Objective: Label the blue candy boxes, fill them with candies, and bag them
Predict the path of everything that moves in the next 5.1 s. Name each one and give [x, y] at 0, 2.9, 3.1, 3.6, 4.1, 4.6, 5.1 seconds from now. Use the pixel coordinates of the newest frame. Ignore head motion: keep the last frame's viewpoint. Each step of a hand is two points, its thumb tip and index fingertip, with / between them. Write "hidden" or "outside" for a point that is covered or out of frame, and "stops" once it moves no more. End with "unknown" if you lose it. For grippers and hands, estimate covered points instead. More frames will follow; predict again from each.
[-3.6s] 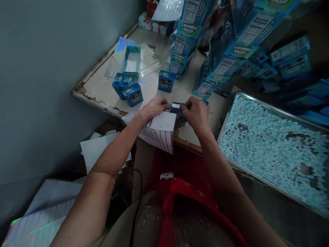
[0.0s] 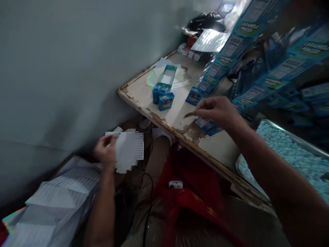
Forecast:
holographic label sheet: [129, 147] [130, 133] stops
small label strip: [184, 118] [203, 92] [202, 95] [201, 96] [203, 99] stops
left hand: [133, 126]/[133, 125] [201, 89]/[196, 90] [200, 91]/[195, 92] [202, 93]/[193, 96] [204, 96]/[199, 97] [171, 106]/[165, 82] unknown
right hand: [190, 113]/[195, 115] [205, 90]/[212, 96] [205, 94]/[211, 99] [205, 97]/[211, 100] [201, 99]/[213, 103] [196, 92]/[197, 93] [173, 108]/[172, 103]

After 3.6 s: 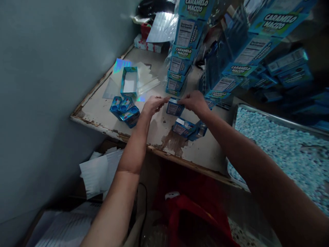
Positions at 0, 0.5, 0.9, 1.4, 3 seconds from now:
small blue candy box: [131, 116] [131, 116] [131, 116] [139, 120] [148, 124]
small blue candy box: [116, 106] [116, 106] hidden hidden [143, 112]
small blue candy box: [125, 104] [125, 104] hidden hidden [146, 106]
left hand: [173, 97]/[163, 103] [175, 103]/[171, 103] [142, 123]/[127, 94] unknown
right hand: [177, 102]/[184, 106] [174, 106]/[187, 108] [162, 104]/[164, 104] [143, 125]/[142, 119] [140, 119]/[144, 99]

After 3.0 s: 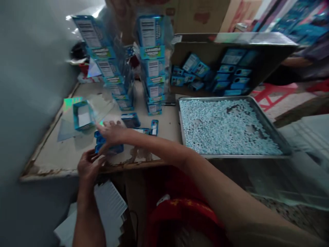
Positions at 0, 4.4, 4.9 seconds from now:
holographic label sheet: [107, 204] outside outside
small blue candy box: [111, 148] [120, 150] [120, 150]
small blue candy box: [101, 141] [117, 139] [117, 139]
small blue candy box: [100, 134] [115, 134] [115, 134]
left hand: [107, 154]/[97, 150] outside outside
right hand: [99, 148]/[98, 129] [83, 236]/[71, 192] [100, 224]/[90, 204]

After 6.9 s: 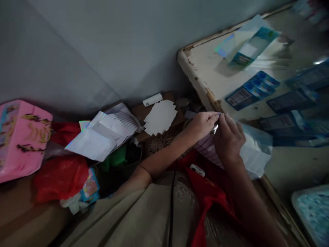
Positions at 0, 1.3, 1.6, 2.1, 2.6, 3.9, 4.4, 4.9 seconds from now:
holographic label sheet: [248, 150] [216, 132] stops
small label strip: hidden [280, 85] [268, 80] [257, 76] [251, 76] [269, 69] [259, 73] [260, 79]
left hand: [225, 116]/[229, 118] [225, 86]/[220, 91] [258, 81]/[239, 86] [249, 73]/[242, 70] [244, 74]/[243, 63] [271, 63]/[252, 69] [254, 69]/[244, 69] unknown
right hand: [222, 124]/[219, 115] [294, 80]/[290, 92] [285, 74]/[281, 85] [268, 77]/[261, 86] [260, 81]/[255, 86] [284, 62]/[292, 70] [269, 77]/[279, 72] [281, 81]/[290, 72]

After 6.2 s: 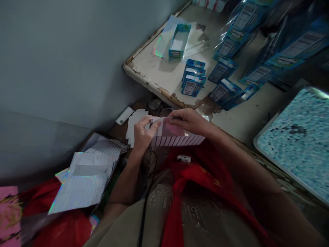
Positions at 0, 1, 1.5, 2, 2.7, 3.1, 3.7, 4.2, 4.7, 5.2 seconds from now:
holographic label sheet: [174, 133] [142, 123] [131, 120] stops
open blue display carton: [179, 41] [179, 41] [179, 41] [179, 41] [179, 41] [179, 41] [177, 39] [180, 77] [179, 77] [182, 64]
small blue candy box: [192, 86] [192, 86] [192, 86] [192, 86] [192, 86] [192, 86] [182, 87] [185, 60] [181, 64] [188, 51]
small blue candy box: [194, 73] [194, 73] [194, 73] [194, 73] [194, 73] [194, 73] [183, 76] [188, 47] [183, 53] [190, 46]
small blue candy box: [196, 64] [196, 64] [196, 64] [196, 64] [196, 64] [196, 64] [187, 68] [189, 40] [186, 48] [192, 42]
small label strip: hidden [181, 103] [186, 72] [188, 55] [189, 61] hidden hidden hidden hidden hidden
right hand: [169, 122]/[166, 123] [191, 94]/[195, 98] [195, 67]/[198, 69] [197, 55]/[196, 59] [194, 62]/[198, 66] [185, 86]/[188, 53] [180, 87]/[178, 67] [185, 59]/[187, 40] [181, 65]/[180, 46] [198, 54]/[207, 38]

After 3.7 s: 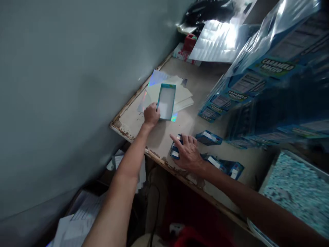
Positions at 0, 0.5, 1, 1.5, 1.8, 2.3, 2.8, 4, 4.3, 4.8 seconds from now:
open blue display carton: [166, 102] [173, 139] [171, 136] [174, 130] [177, 130] stops
small blue candy box: [209, 138] [209, 138] [209, 138] [209, 138] [209, 138] [209, 138] [212, 140] [176, 139] [177, 140] hidden
small blue candy box: [215, 163] [215, 163] [215, 163] [215, 163] [215, 163] [211, 152] [214, 150] [173, 147] hidden hidden
small blue candy box: [234, 171] [234, 171] [234, 171] [234, 171] [234, 171] [219, 172] [215, 159] [171, 157] hidden hidden
small blue candy box: [176, 154] [177, 134] [172, 131] [178, 126] stops
small blue candy box: [176, 146] [178, 125] [173, 122] [179, 119] stops
small blue candy box: [179, 139] [178, 117] [175, 116] [181, 113] stops
left hand: [157, 110]/[158, 107] [163, 142]/[166, 138] [162, 142]/[163, 137] [163, 142]/[161, 137] [195, 155]/[203, 147] [200, 153]/[205, 146] [214, 135]/[211, 135] [154, 142]/[158, 139] [169, 142]/[172, 137] [169, 135]/[169, 132]
right hand: [174, 157]/[170, 135] [176, 138]/[176, 116] [173, 134]/[170, 115] [188, 139]/[195, 120] [262, 188]/[246, 166] [225, 174]/[221, 169] [212, 158]/[219, 148] [169, 158]/[169, 143] [170, 155]/[168, 142] [170, 145]/[169, 131]

